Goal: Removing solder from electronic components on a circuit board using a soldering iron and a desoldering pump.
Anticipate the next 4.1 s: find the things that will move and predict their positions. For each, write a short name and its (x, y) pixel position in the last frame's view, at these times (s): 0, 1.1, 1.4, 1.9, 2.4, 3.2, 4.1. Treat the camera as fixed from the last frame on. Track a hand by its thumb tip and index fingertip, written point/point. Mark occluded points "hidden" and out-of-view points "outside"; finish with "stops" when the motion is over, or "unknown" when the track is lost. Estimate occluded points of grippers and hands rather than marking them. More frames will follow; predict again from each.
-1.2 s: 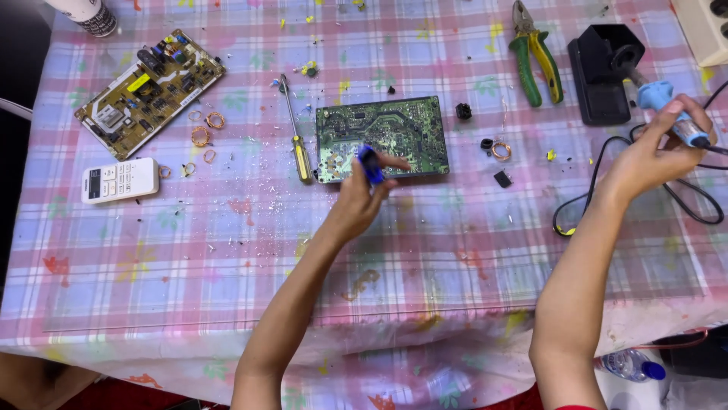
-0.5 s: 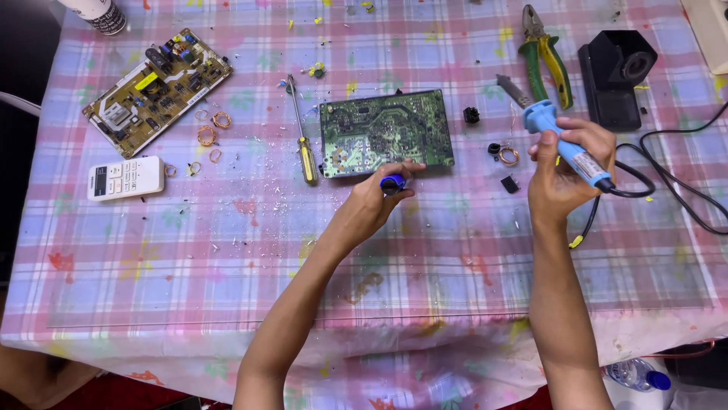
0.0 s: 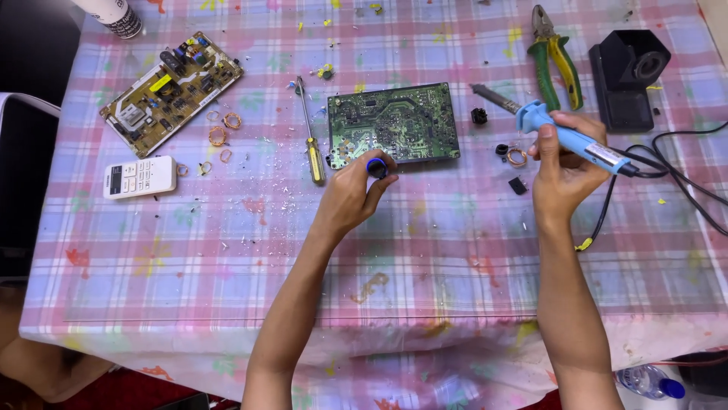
light blue soldering iron: (551, 128) (514, 140) (517, 109) (486, 68) (480, 79) (520, 127) (521, 132)
blue desoldering pump: (377, 167) (363, 165) (359, 156) (354, 153) (328, 155) (305, 169) (357, 158)
left hand: (395, 176)/(388, 162) (385, 169)/(371, 158) (381, 161)/(369, 149) (374, 156)/(363, 145) (346, 164)/(338, 152) (304, 169)/(294, 172) (377, 164)/(356, 150)
right hand: (549, 124)/(557, 122) (523, 126)/(525, 134) (521, 92)/(526, 101) (473, 59)/(479, 67) (463, 73)/(472, 78) (529, 114)/(529, 119) (536, 116)/(535, 124)

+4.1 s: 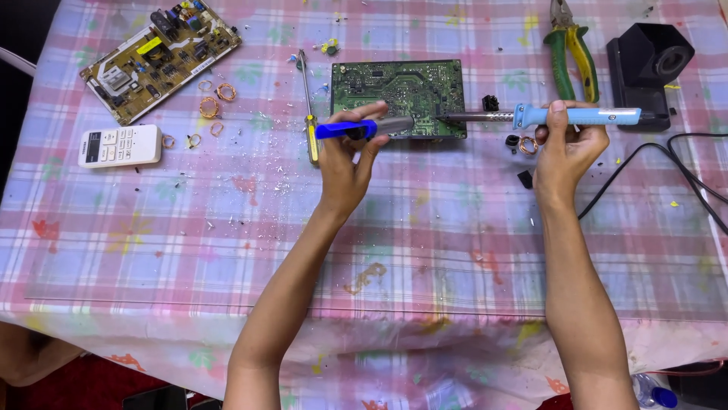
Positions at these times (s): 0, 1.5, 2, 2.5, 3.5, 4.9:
blue desoldering pump: (362, 129) (368, 129) (365, 127) (362, 100) (376, 110) (377, 112)
left hand: (383, 137)/(362, 119) (392, 136)/(373, 118) (388, 129)/(366, 114) (381, 101)/(359, 89) (401, 117)/(381, 100) (400, 118)/(380, 99)

